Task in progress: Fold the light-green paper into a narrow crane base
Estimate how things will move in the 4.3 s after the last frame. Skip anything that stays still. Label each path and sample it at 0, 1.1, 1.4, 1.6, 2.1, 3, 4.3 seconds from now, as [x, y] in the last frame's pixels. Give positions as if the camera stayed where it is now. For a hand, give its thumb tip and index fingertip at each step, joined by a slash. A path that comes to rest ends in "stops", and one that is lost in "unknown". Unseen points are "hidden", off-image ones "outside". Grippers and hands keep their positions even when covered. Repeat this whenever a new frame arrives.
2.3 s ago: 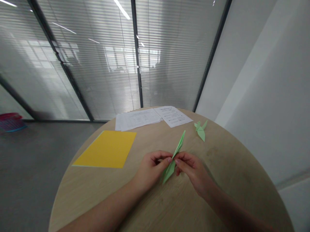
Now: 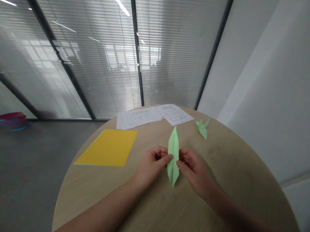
light-green folded paper: [173, 157] [172, 155] [173, 156] [172, 158] [169, 173] [171, 185] [175, 160]
left hand: [175, 156]/[170, 156] [174, 156]/[169, 160] stops
right hand: [175, 161]/[174, 157] [174, 160]/[172, 154] [171, 162]/[174, 164] [170, 165]/[174, 168] [167, 179]/[173, 183] [167, 186]/[180, 191] [180, 164]/[171, 161]

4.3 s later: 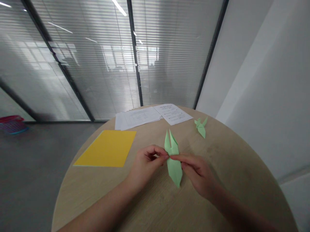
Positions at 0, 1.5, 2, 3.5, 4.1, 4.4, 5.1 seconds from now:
light-green folded paper: [173, 159] [173, 177] [171, 185] [173, 181] [172, 182] [170, 181] [170, 175]
left hand: [170, 157]/[165, 158] [172, 157]/[169, 166] [153, 137]/[155, 141] [171, 159]/[168, 167] [159, 144]/[160, 149] [177, 167]/[173, 173] [173, 161]/[170, 169]
right hand: [179, 163]/[169, 161] [168, 170]/[171, 181] [164, 179]/[179, 188] [167, 173]/[180, 183] [165, 174]/[178, 185] [164, 173]/[176, 186] [167, 167]/[171, 173]

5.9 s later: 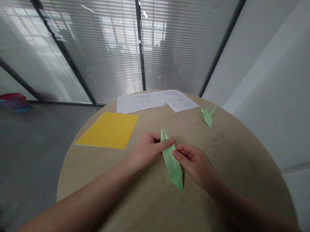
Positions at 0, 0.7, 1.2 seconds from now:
light-green folded paper: [172, 160] [176, 161] [180, 152]
left hand: [177, 143]/[174, 150] [173, 137]/[172, 137] [176, 147]/[179, 147]
right hand: [171, 153]/[170, 157] [174, 148]/[173, 154] [179, 146]/[178, 145]

